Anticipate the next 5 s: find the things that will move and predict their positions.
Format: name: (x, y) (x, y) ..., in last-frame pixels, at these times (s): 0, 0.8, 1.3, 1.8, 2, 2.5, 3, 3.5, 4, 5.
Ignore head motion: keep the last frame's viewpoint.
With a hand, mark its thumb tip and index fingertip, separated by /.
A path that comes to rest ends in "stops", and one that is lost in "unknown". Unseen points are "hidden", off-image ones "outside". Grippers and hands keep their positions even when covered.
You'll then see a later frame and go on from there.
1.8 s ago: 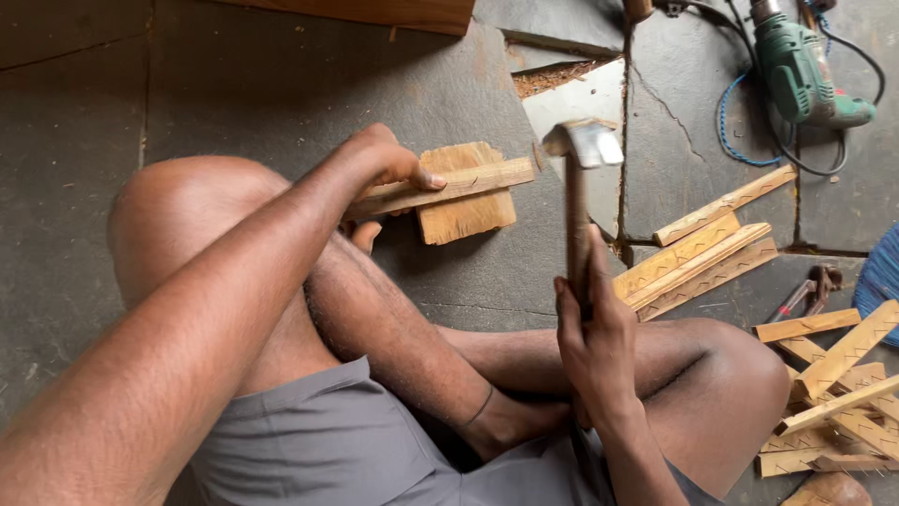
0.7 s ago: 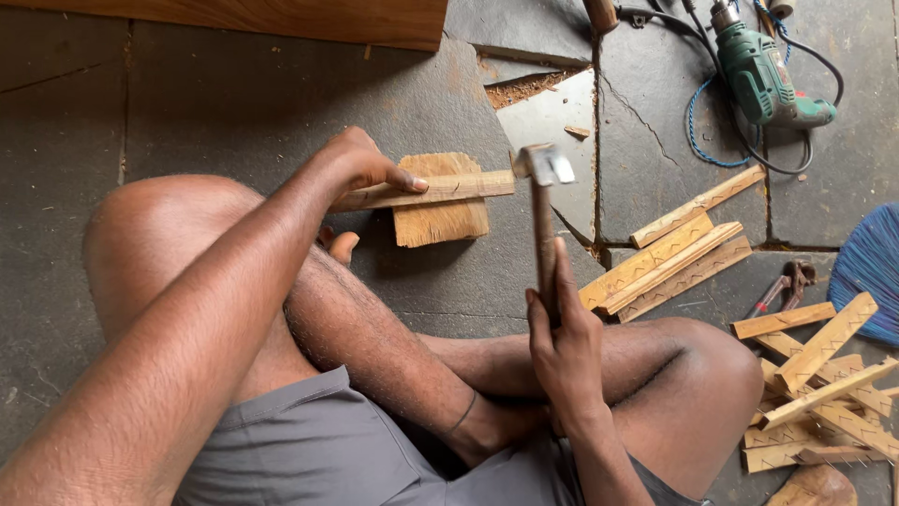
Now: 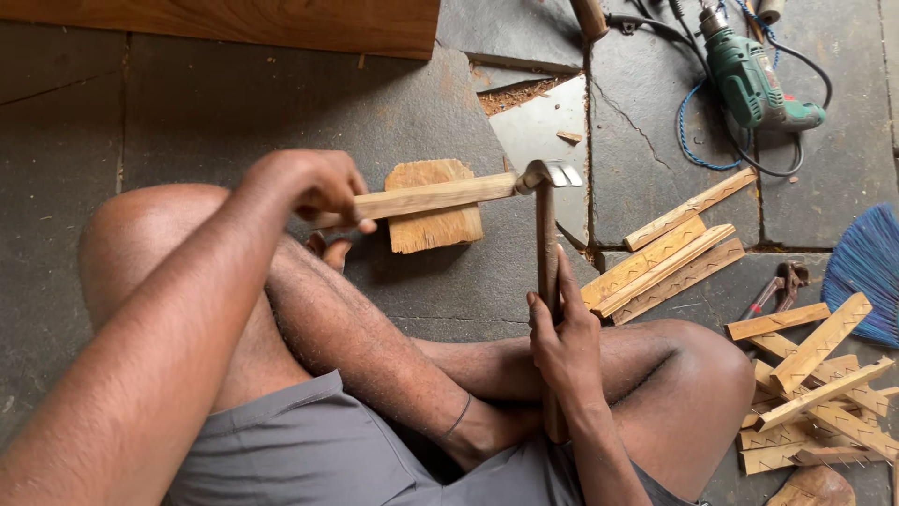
claw hammer with wooden handle: (548, 261) (587, 252) (567, 253) (536, 255) (540, 248) (539, 258) (535, 261) (524, 262) (530, 263) (557, 257)
light wooden strip with nails: (417, 198) (445, 204) (443, 203) (440, 198) (441, 198) (443, 201) (442, 198) (437, 198) (449, 196) (481, 193)
left hand: (373, 231)/(368, 218) (398, 223)/(384, 215) (399, 224)/(383, 216) (402, 221)/(385, 217) (402, 222)/(385, 215) (403, 224)/(388, 220) (406, 227)/(389, 223) (405, 230)/(386, 228) (407, 227)/(379, 208) (419, 227)/(408, 194)
right hand: (534, 301)/(564, 247) (562, 309)/(609, 251) (546, 301)/(585, 244) (530, 296)/(551, 233) (536, 301)/(554, 244) (532, 308)/(560, 249) (525, 304)/(552, 246) (517, 299)/(539, 239) (525, 305)/(547, 245) (537, 301)/(580, 248)

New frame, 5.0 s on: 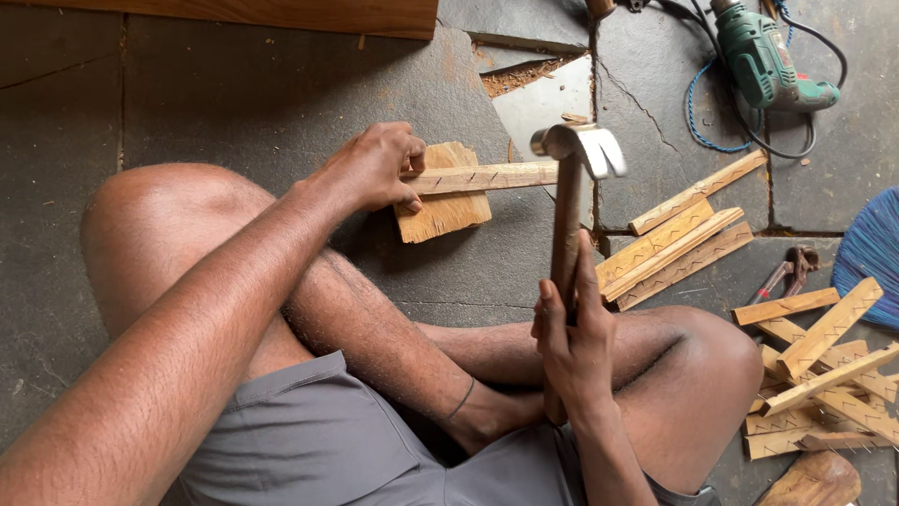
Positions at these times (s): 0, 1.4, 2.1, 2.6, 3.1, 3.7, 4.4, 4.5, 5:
claw hammer with wooden handle: (565, 242) (537, 246) (556, 243) (535, 240) (549, 224) (522, 248) (549, 245) (556, 242) (558, 250)
light wooden strip with nails: (485, 177) (471, 174) (485, 174) (490, 174) (487, 175) (478, 178) (495, 184) (506, 181) (511, 184)
left hand: (422, 213)/(410, 179) (422, 211)/(413, 180) (433, 209)/(422, 178) (436, 209)/(429, 177) (438, 208)/(428, 177) (437, 210)/(427, 181) (469, 208)/(456, 190) (473, 201)/(460, 187) (458, 217)/(457, 182)
right hand: (544, 287)/(588, 233) (526, 283)/(556, 224) (538, 286)/(575, 230) (531, 280)/(552, 216) (538, 276)/(562, 218) (518, 285)/(538, 225) (534, 282)/(568, 228) (537, 282)/(574, 228) (542, 292)/(577, 237)

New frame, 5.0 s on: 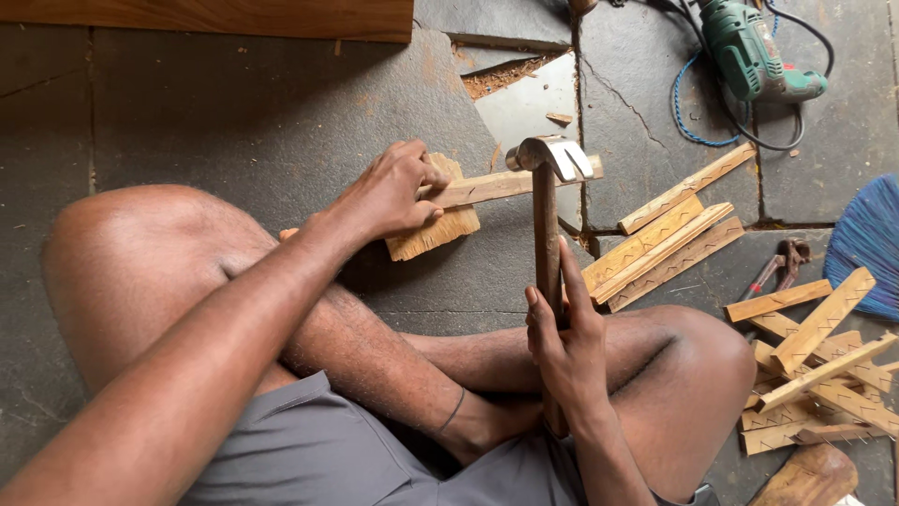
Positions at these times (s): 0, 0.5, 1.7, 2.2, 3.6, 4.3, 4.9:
claw hammer with wooden handle: (546, 253) (511, 257) (535, 256) (515, 253) (577, 256) (536, 252) (527, 254)
light wooden strip with nails: (497, 186) (501, 177) (498, 172) (495, 173) (515, 143) (518, 182) (518, 174)
left hand: (444, 220)/(442, 184) (447, 217)/(433, 192) (451, 212)/(434, 193) (448, 213)/(431, 196) (457, 170)/(443, 149) (467, 207)/(456, 182) (468, 210)/(455, 185)
right hand: (531, 296)/(565, 239) (504, 298)/(528, 238) (520, 295)/(550, 240) (508, 290)/(534, 233) (552, 291)/(598, 242) (520, 297)/(556, 239) (515, 296)/(546, 231)

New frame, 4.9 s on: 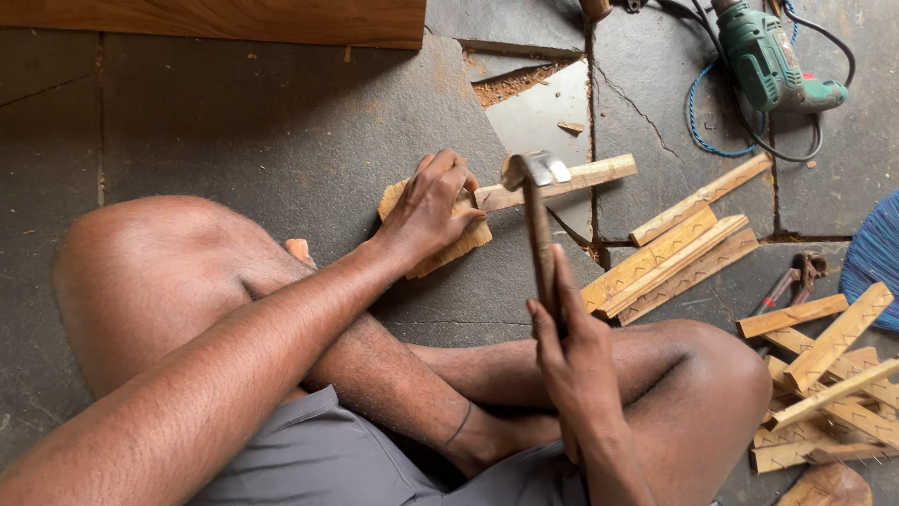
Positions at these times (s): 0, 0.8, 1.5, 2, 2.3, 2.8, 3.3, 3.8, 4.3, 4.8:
claw hammer with wooden handle: (542, 267) (560, 257) (604, 234) (591, 235) (562, 258) (555, 289) (513, 294) (528, 267) (550, 261) (613, 266)
light wooden strip with nails: (534, 186) (534, 193) (535, 190) (537, 191) (545, 187) (528, 182) (553, 142) (847, 294) (827, 288) (827, 288)
darker wooden strip with nails: (690, 275) (690, 275) (690, 275) (690, 275) (690, 275) (690, 275) (690, 275) (702, 266) (738, 270) (546, 121)
left hand: (483, 220)/(470, 195) (486, 224)/(472, 199) (487, 223)/(472, 197) (486, 221)/(472, 197) (483, 221)/(470, 196) (464, 197)/(464, 187) (542, 139)/(551, 95) (710, 300)/(734, 269) (720, 287)/(765, 249) (515, 169)/(543, 101)
right hand: (530, 308)/(562, 244) (552, 290)/(574, 226) (592, 262)/(607, 193) (581, 274)/(596, 203) (569, 303)/(572, 236) (539, 306)/(563, 266) (504, 305)/(516, 265) (518, 286)/(531, 247) (536, 283)/(552, 236) (596, 269)/(635, 215)

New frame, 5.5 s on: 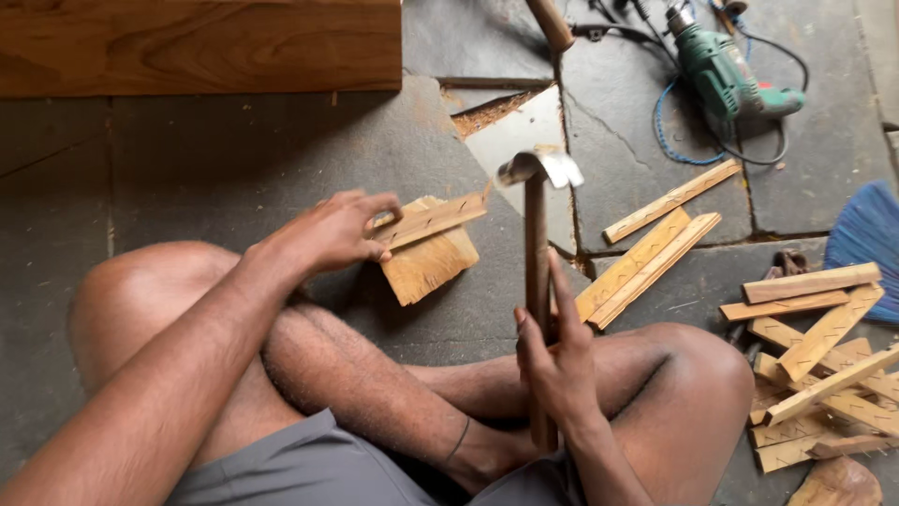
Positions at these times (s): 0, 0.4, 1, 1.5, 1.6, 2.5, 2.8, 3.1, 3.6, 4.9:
claw hammer with wooden handle: (537, 270) (534, 275) (533, 269) (539, 273) (544, 270) (511, 286) (517, 287) (533, 281) (562, 289) (515, 291)
darker wooden strip with nails: (405, 231) (407, 228) (408, 227) (421, 223) (425, 224) (428, 223) (431, 221) (435, 219) (443, 244) (393, 236)
left hand: (391, 260)/(401, 222) (395, 265)/(406, 220) (395, 263)/(405, 219) (422, 245)/(424, 218) (426, 247)/(428, 215) (434, 246)/(432, 220) (433, 243)/(433, 218) (435, 235)/(434, 208) (454, 228)/(391, 217) (344, 277)/(333, 270)
right hand: (523, 317)/(558, 251) (520, 321)/(555, 262) (521, 319)/(555, 256) (526, 318)/(560, 254) (528, 321)/(563, 256) (505, 333)/(530, 274) (512, 337)/(532, 281) (523, 327)/(555, 270) (539, 319)/(586, 271) (502, 336)/(535, 274)

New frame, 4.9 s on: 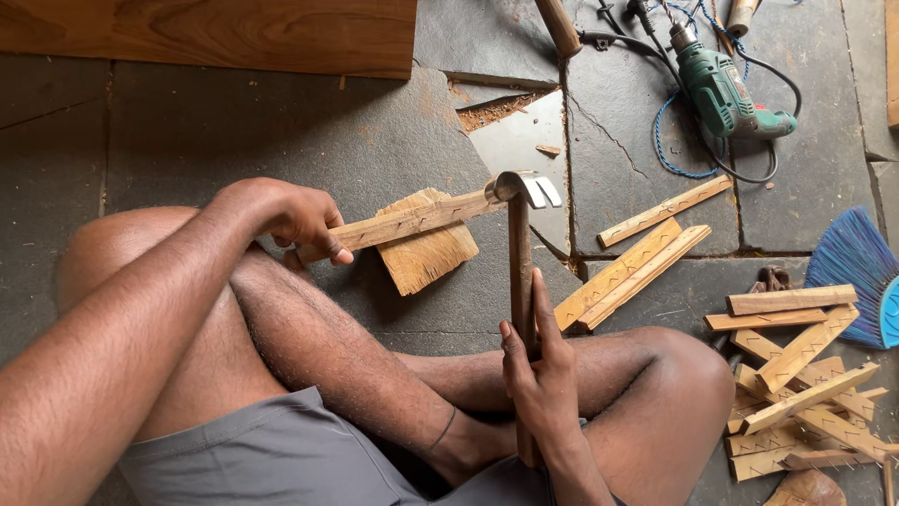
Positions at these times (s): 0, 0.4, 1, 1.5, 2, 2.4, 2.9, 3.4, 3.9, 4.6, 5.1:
claw hammer with wooden handle: (521, 285) (526, 285) (534, 276) (538, 270) (540, 277) (551, 278) (518, 289) (539, 281) (529, 278) (510, 282) (514, 279)
darker wooden strip with nails: (396, 226) (382, 230) (395, 227) (394, 230) (426, 201) (444, 201) (432, 201) (438, 206) (435, 208) (430, 211) (437, 204)
left hand: (347, 262)/(335, 255) (334, 279)/(298, 274) (344, 271)/(311, 268) (348, 271)/(309, 268) (387, 238)/(371, 219) (395, 215)/(406, 181) (391, 219)/(400, 186) (385, 226)/(390, 191) (386, 233)/(387, 198) (388, 235)/(391, 197) (397, 228)/(399, 196)
right hand: (505, 329)/(542, 270) (513, 331)/(550, 271) (519, 324)/(554, 265) (525, 322)/(562, 263) (523, 319)/(561, 262) (533, 322)/(575, 267) (504, 331)/(537, 273) (520, 327)/(563, 271) (514, 317)/(551, 263) (500, 316)/(531, 256) (506, 318)/(537, 260)

